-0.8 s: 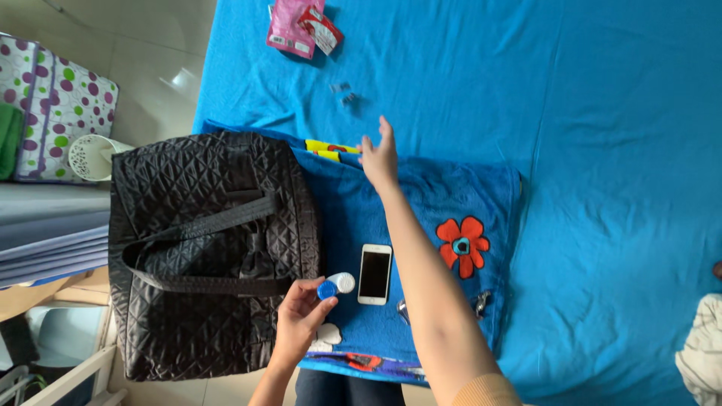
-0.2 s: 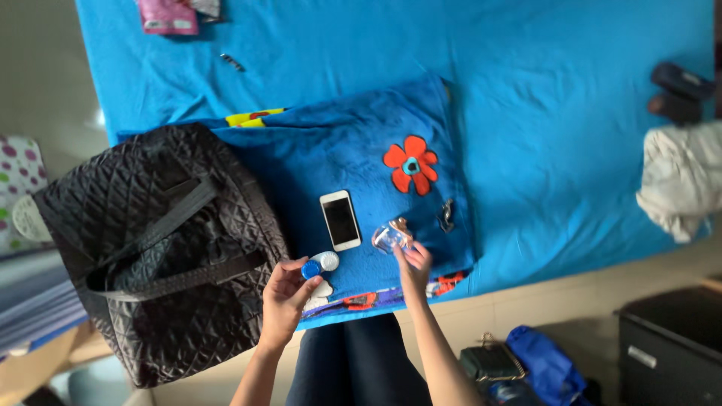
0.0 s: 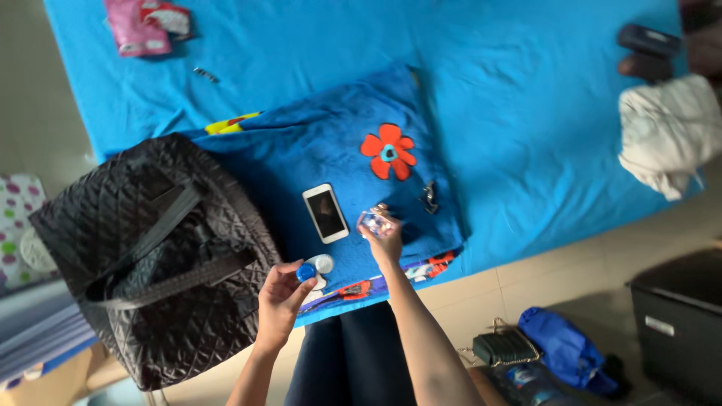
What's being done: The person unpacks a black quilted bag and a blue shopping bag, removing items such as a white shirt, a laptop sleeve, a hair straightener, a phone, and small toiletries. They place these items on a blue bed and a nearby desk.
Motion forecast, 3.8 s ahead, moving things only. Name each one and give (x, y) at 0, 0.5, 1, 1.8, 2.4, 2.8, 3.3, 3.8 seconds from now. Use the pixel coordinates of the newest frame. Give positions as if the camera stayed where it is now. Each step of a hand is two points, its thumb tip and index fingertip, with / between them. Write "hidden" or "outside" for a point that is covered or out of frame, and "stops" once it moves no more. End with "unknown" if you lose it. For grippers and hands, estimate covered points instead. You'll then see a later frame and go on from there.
blue and white contact lens case: (315, 268) (396, 302) (653, 346) outside outside outside outside outside
clear glass perfume bottle: (376, 222) (455, 298) outside outside outside outside outside outside
left hand: (312, 281)/(304, 265) (391, 317)/(384, 301) (647, 356)/(644, 334) outside outside outside outside outside
right hand: (360, 226)/(376, 217) (433, 301)/(443, 282) (678, 404)/(693, 396) outside outside outside outside outside

